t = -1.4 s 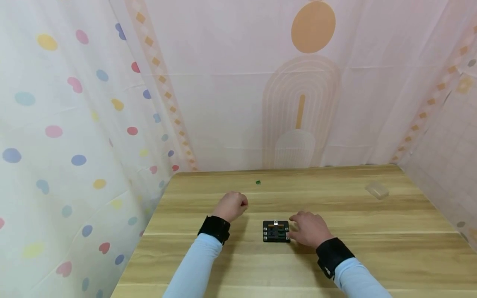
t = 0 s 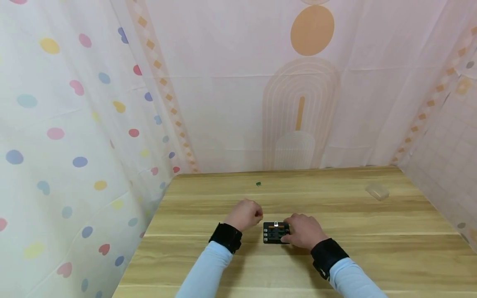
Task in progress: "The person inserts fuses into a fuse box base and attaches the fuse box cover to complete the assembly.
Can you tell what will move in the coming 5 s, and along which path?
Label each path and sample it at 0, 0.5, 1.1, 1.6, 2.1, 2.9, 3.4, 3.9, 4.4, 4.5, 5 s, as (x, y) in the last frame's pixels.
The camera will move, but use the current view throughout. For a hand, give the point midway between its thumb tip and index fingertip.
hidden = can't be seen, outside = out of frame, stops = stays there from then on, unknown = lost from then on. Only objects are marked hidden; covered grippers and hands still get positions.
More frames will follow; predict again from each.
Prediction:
small orange blade fuse: (259, 218) (263, 220) (266, 221) (267, 222) (269, 225) hidden hidden hidden hidden hidden hidden
left hand: (251, 217) (253, 218) (256, 220) (257, 223) (259, 224) (261, 229) stops

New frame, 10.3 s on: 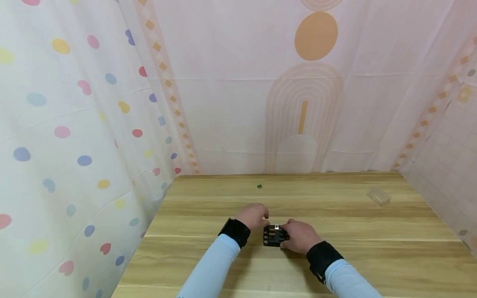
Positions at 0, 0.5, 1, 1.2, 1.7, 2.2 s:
left hand: (257, 221) (251, 213) (248, 205) (248, 201) (250, 196) (250, 191)
right hand: (270, 237) (276, 236) (279, 236) stops

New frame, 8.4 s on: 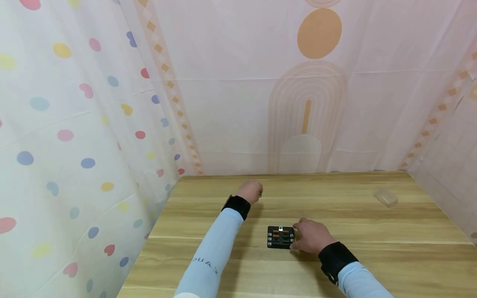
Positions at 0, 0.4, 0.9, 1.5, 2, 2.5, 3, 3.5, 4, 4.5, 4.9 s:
small green blade fuse: (261, 195) (261, 197) (262, 202) (265, 206) (266, 210) (269, 213) (273, 216) (277, 222) (280, 230) hidden hidden
left hand: (249, 194) (251, 197) (251, 202) (254, 206) (255, 210) (258, 214) (262, 217) (266, 222) (267, 232) (266, 236) (265, 238)

